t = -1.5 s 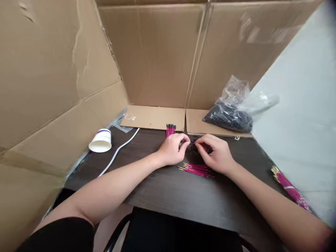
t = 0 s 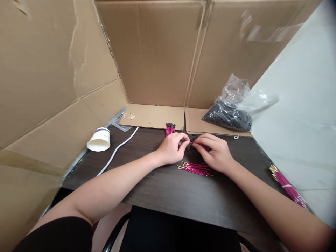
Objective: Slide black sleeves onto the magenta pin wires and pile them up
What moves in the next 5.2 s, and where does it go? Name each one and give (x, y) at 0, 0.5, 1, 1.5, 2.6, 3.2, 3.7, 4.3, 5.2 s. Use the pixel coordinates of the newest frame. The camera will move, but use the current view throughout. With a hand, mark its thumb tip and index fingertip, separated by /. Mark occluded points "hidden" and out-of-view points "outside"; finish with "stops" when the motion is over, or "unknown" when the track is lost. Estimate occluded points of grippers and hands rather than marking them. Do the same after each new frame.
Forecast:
magenta pin wire: (192, 143) (192, 143) (192, 143) (192, 143) (197, 137) (168, 127) (168, 127) hidden hidden
small black sleeve: (191, 143) (191, 143) (191, 143) (191, 143) (202, 131) (168, 122) hidden hidden hidden
left hand: (188, 142)/(188, 144) (188, 142)/(188, 144) (188, 143)/(188, 144) (189, 143)/(189, 144) (192, 145)/(192, 148) (167, 131)/(164, 134) (167, 133)/(165, 136) (173, 134)/(172, 134) (184, 146)/(183, 148)
right hand: (196, 144)/(194, 146) (196, 145)/(195, 147) (195, 145)/(194, 149) (195, 145)/(195, 149) (197, 137)/(194, 139) (195, 147)/(194, 147) (194, 148)/(193, 149) (191, 165)/(194, 166) (191, 156)/(191, 157)

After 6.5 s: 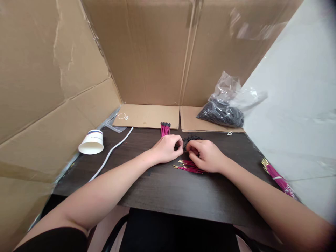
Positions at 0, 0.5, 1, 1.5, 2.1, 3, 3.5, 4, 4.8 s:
magenta pin wire: (188, 151) (187, 152) (187, 147) (188, 140) (188, 143) stops
left hand: (180, 148)/(180, 148) (181, 149)/(183, 149) (182, 144)/(183, 143) (184, 141)/(183, 141) (185, 144)/(185, 144) (185, 145)/(186, 144) (185, 144)/(186, 144) (183, 143)/(184, 143) (184, 147)/(185, 148)
right hand: (192, 154)/(190, 153) (191, 154)/(189, 154) (191, 148)/(187, 149) (192, 142)/(191, 143) (192, 144)/(191, 146) stops

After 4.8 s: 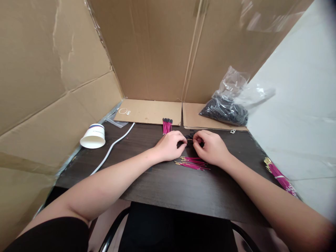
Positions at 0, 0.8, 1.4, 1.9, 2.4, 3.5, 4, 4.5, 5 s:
small black sleeve: hidden hidden hidden hidden (187, 134) (189, 137) (189, 136) (193, 129) (196, 127)
left hand: (185, 144)/(187, 145) (186, 147)/(186, 148) (184, 144)/(185, 144) (184, 143)/(187, 140) (186, 134)/(185, 135) (188, 138)/(188, 139) (190, 141)/(188, 133) (190, 141)/(188, 138) (191, 140)/(190, 143)
right hand: (196, 142)/(195, 143) (195, 145)/(196, 144) (195, 144)/(197, 144) (196, 143)/(197, 143) (196, 137)/(195, 138) (193, 139)/(193, 141) (194, 137)/(194, 140) (192, 135)/(192, 137) (193, 134)/(191, 134)

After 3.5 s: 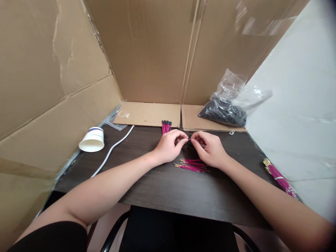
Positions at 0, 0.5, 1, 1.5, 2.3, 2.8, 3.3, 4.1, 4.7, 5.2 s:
magenta pin wire: (191, 139) (190, 139) (191, 135) (192, 136) (165, 126) (165, 126) hidden hidden hidden hidden
magenta pin wire: hidden hidden hidden hidden hidden hidden hidden (182, 150) (193, 140) (192, 138)
small black sleeve: (188, 139) (188, 138) (192, 131) (195, 129) hidden hidden hidden hidden hidden hidden
left hand: (187, 140)/(187, 141) (189, 142)/(187, 135) (189, 143)/(187, 140) (190, 142)/(189, 145) (163, 131)/(160, 134) (164, 131)/(161, 134) (170, 130)/(169, 130) (183, 143)/(184, 144) (183, 138)/(182, 141) (184, 137)/(183, 140)
right hand: (193, 141)/(192, 143) (193, 139)/(193, 141) (191, 137)/(191, 139) (192, 135)/(190, 136) (192, 143)/(191, 142) (191, 146)/(190, 146) (190, 159)/(191, 160) (189, 151)/(185, 152) (198, 140)/(196, 141) (197, 140)/(195, 141)

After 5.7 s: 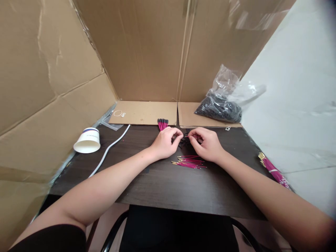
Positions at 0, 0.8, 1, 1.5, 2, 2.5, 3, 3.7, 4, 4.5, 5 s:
magenta pin wire: (187, 136) (186, 136) (186, 136) (186, 136) (185, 139) (185, 138) (184, 139) (189, 134) (188, 133) (161, 123) hidden
small black sleeve: (184, 136) (184, 136) (184, 136) (184, 137) (184, 138) (183, 138) (183, 138) (192, 127) (192, 127) (160, 119) hidden
left hand: (181, 136)/(181, 138) (182, 136)/(182, 139) (182, 137)/(182, 139) (182, 137)/(182, 139) (181, 137)/(180, 139) (180, 137)/(179, 140) (180, 137)/(179, 140) (188, 142)/(187, 143) (185, 141)/(184, 144) (162, 127)/(159, 131) (166, 130)/(164, 131)
right hand: (191, 138)/(190, 140) (190, 138)/(189, 139) (190, 139)/(188, 140) (188, 138)/(188, 141) (188, 139)/(188, 142) (188, 139)/(187, 141) (188, 140)/(186, 141) (188, 132)/(187, 136) (188, 133)/(187, 135) (186, 147)/(183, 145) (188, 158)/(189, 160)

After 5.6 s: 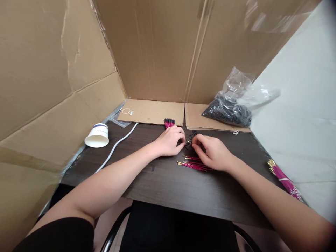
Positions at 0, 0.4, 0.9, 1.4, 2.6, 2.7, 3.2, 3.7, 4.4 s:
magenta pin wire: (191, 144) (193, 139) (191, 145) (192, 144) (195, 141) (195, 140) stops
left hand: (184, 144)/(184, 145) (183, 144)/(184, 146) (184, 145)/(183, 146) (185, 144)/(185, 145) (188, 143)/(187, 143) (188, 142)/(188, 143) (192, 139)/(192, 138) stops
right hand: (195, 147)/(195, 147) (196, 140)/(196, 142) (195, 144)/(195, 146) (195, 143)/(196, 145) (199, 140)/(200, 143) (199, 140)/(200, 142) (198, 138)/(198, 140) stops

